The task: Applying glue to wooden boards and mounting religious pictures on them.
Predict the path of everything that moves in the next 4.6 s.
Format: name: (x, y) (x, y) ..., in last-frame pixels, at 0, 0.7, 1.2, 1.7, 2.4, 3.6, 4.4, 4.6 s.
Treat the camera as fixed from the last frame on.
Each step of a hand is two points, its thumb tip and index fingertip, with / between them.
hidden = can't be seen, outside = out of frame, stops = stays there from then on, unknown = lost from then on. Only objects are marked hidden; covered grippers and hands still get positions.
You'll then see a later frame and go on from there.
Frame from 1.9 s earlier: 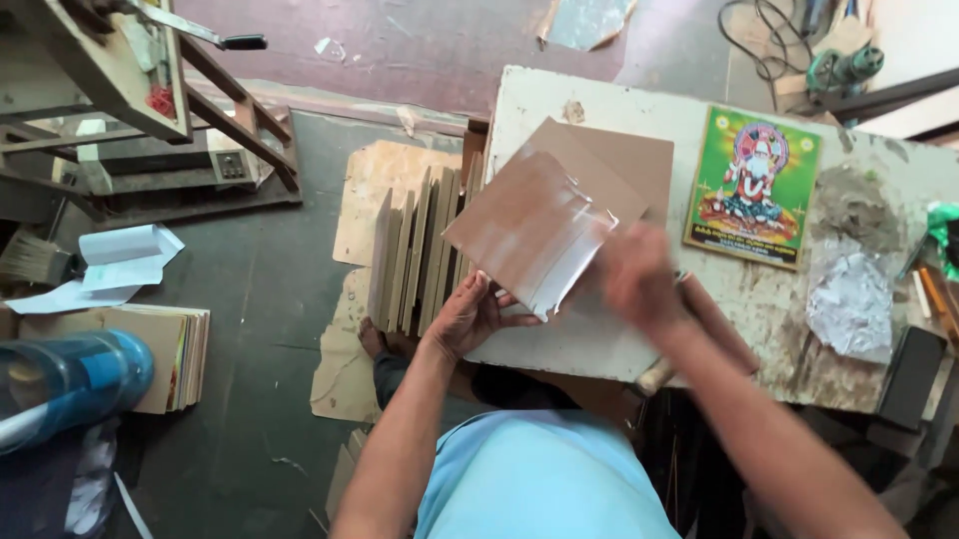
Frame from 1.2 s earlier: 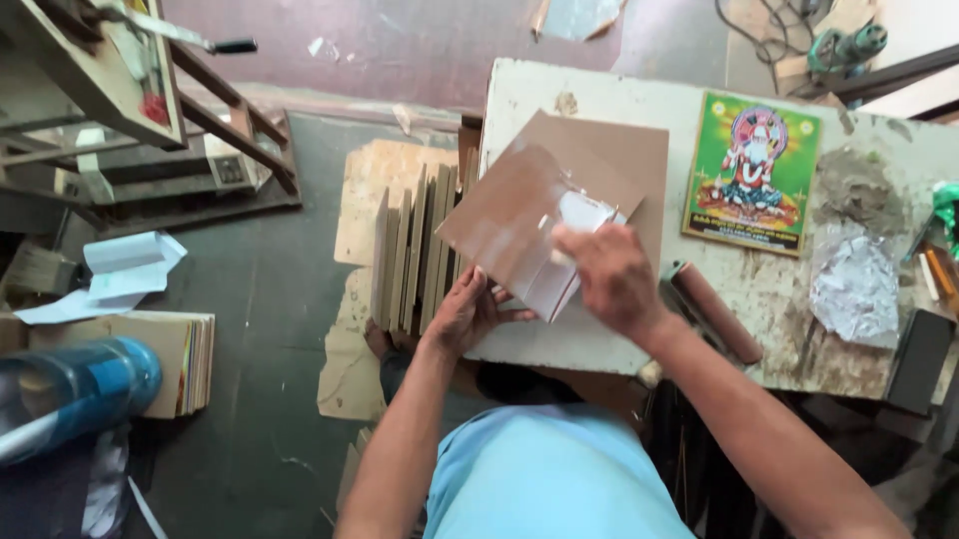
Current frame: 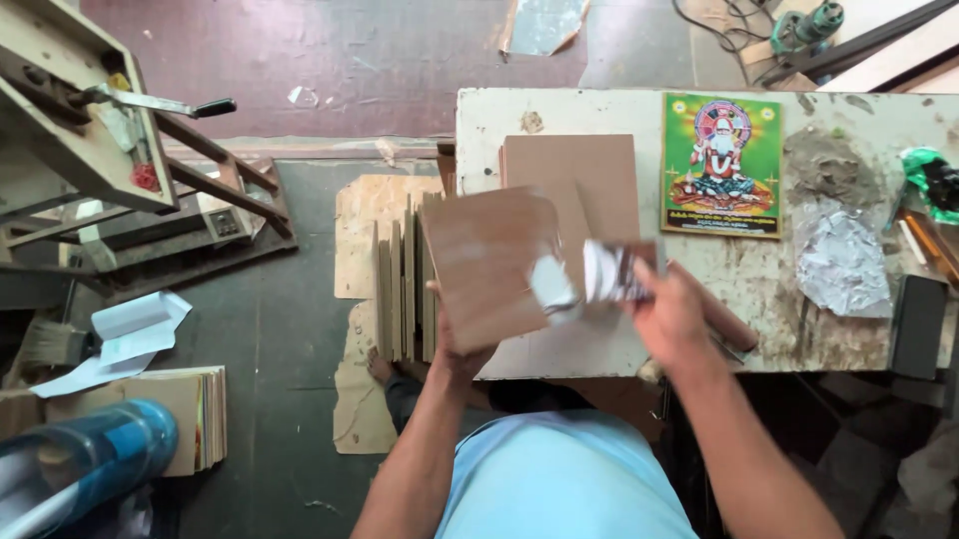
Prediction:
brown wooden board: (506, 266) (544, 255) (538, 256) (538, 259) (545, 248) (538, 242) (533, 235) (531, 243)
small dark glue scraper: (620, 269) (543, 278) (457, 329) (514, 255) (497, 327) (542, 357) (535, 322) (594, 243)
left hand: (442, 283)/(489, 261) (451, 302)/(499, 280) (467, 307)/(507, 290) (460, 299)/(517, 284) (463, 298)/(523, 284) (473, 301)/(511, 283) (487, 296)/(488, 266) (483, 299)/(483, 268)
right hand: (637, 261)/(629, 246) (563, 270)/(547, 259) (484, 307)/(458, 283) (488, 304)/(453, 295) (524, 313)/(507, 293) (572, 330)/(551, 313) (564, 310)/(536, 290) (590, 269)/(566, 246)

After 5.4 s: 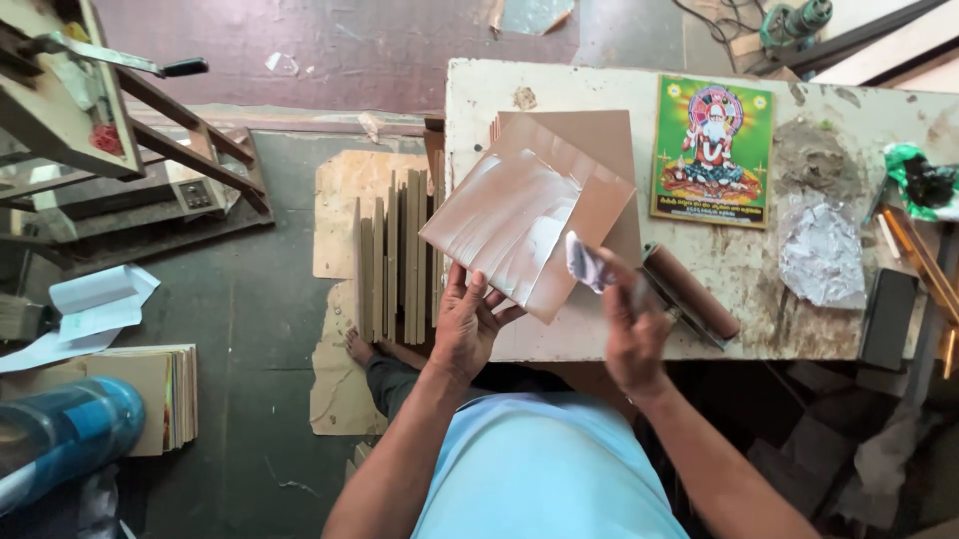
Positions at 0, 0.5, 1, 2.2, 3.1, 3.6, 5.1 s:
small dark glue scraper: (602, 271) (592, 330) (629, 181) (494, 216) (492, 221) (574, 149) (576, 183)
left hand: (477, 272)/(478, 245) (464, 263)/(467, 235) (434, 272)/(480, 257) (441, 269)/(487, 246) (442, 266)/(490, 245) (447, 261)/(495, 244) (456, 260)/(498, 236)
right hand: (600, 289)/(587, 267) (594, 346)/(576, 320) (628, 184)/(631, 186) (514, 211)/(517, 209) (501, 211)/(522, 197) (580, 158)/(588, 161) (587, 212)/(567, 191)

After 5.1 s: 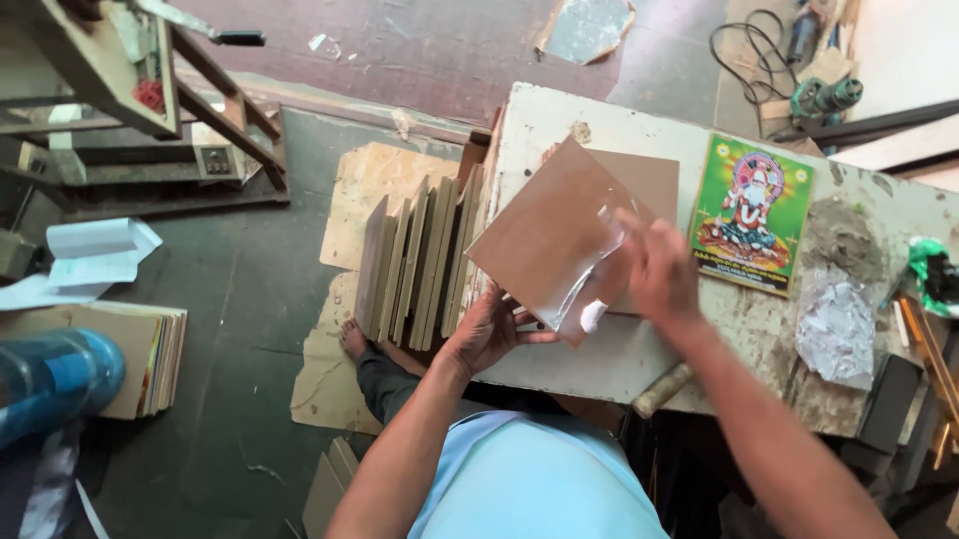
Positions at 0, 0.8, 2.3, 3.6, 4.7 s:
small dark glue scraper: (620, 228) (628, 295) (522, 311) (657, 275) (601, 303)
left hand: (493, 282)/(532, 264) (495, 285)/(533, 268) (499, 277)/(541, 275) (530, 281)/(541, 269) (524, 287)/(534, 271)
right hand: (626, 256)/(610, 234) (642, 331)/(622, 296) (563, 314)/(555, 303) (649, 307)/(649, 270) (627, 306)/(610, 289)

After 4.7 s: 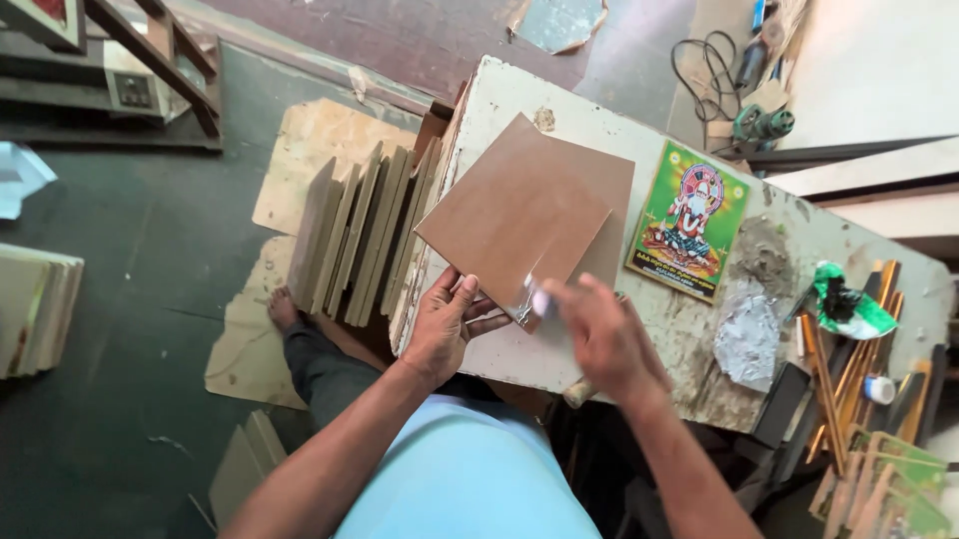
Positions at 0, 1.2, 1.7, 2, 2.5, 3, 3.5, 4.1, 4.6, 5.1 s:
brown wooden board: (514, 222) (540, 227) (532, 228) (505, 251) stops
small dark glue scraper: (545, 299) (727, 350) stops
left hand: (471, 276)/(483, 260) (512, 309)/(510, 314) (481, 247)/(475, 223) (427, 256)/(440, 247) (336, 239)/(345, 231) (421, 278)/(417, 260) (309, 370)/(300, 351) (320, 280)/(312, 262) (253, 346)/(239, 330) (274, 314)/(263, 296)
right hand: (571, 305)/(556, 287) (695, 326)/(707, 304) (592, 243)/(596, 230) (574, 283)/(583, 267) (703, 458)/(692, 449) (710, 282)/(721, 285) (684, 269)/(718, 269) (656, 270)/(724, 270) (668, 274)/(708, 271) (609, 259)/(651, 236)

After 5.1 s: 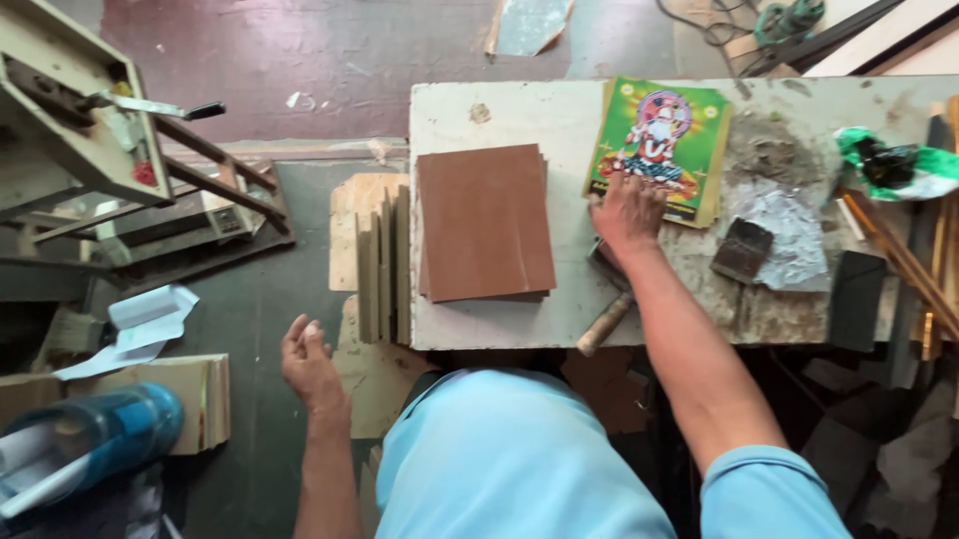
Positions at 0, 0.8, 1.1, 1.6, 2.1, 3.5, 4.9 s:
green religious picture: (658, 145) (659, 150) (663, 154) (660, 158) (506, 165) (483, 178) (491, 193)
left hand: (311, 330)/(303, 319) (316, 326)/(309, 315) (324, 308)/(319, 297) (338, 288)/(328, 275) (425, 249)/(418, 238) (425, 244)/(422, 242) (433, 250)/(425, 252)
right hand: (591, 205)/(623, 169) (660, 210)/(722, 202) (668, 213)/(726, 207) (702, 220)/(705, 215) (582, 237)/(585, 235) (550, 245)/(554, 245) (553, 255)/(561, 257)

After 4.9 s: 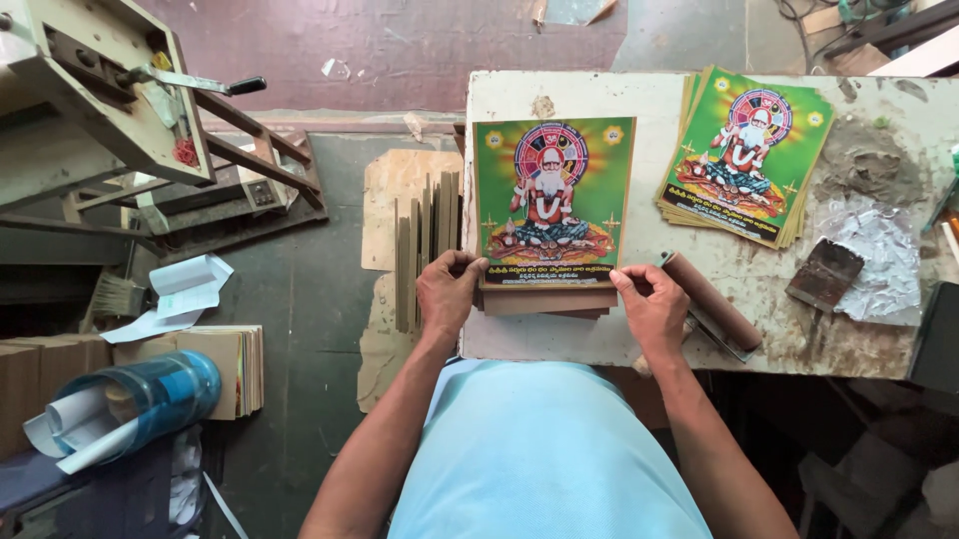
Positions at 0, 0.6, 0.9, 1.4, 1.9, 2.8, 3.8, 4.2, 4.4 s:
green religious picture: (551, 202) (550, 202) (549, 204) (548, 208) (546, 216) (546, 210) (548, 216) (555, 220) (556, 222)
left hand: (485, 261)/(476, 261) (484, 262)/(478, 263) (486, 261)/(478, 263) (484, 255)/(473, 254) (484, 265)/(475, 267) (485, 148)/(473, 154) (500, 253)/(472, 229) (505, 256)/(484, 231) (510, 257)/(490, 229)
right hand: (614, 273)/(622, 274) (612, 274)/(622, 274) (615, 271)/(624, 274) (620, 265)/(626, 264) (612, 272)/(617, 277) (607, 145)/(612, 155) (684, 288)/(689, 286) (684, 353)/(649, 322) (680, 347)/(664, 333)

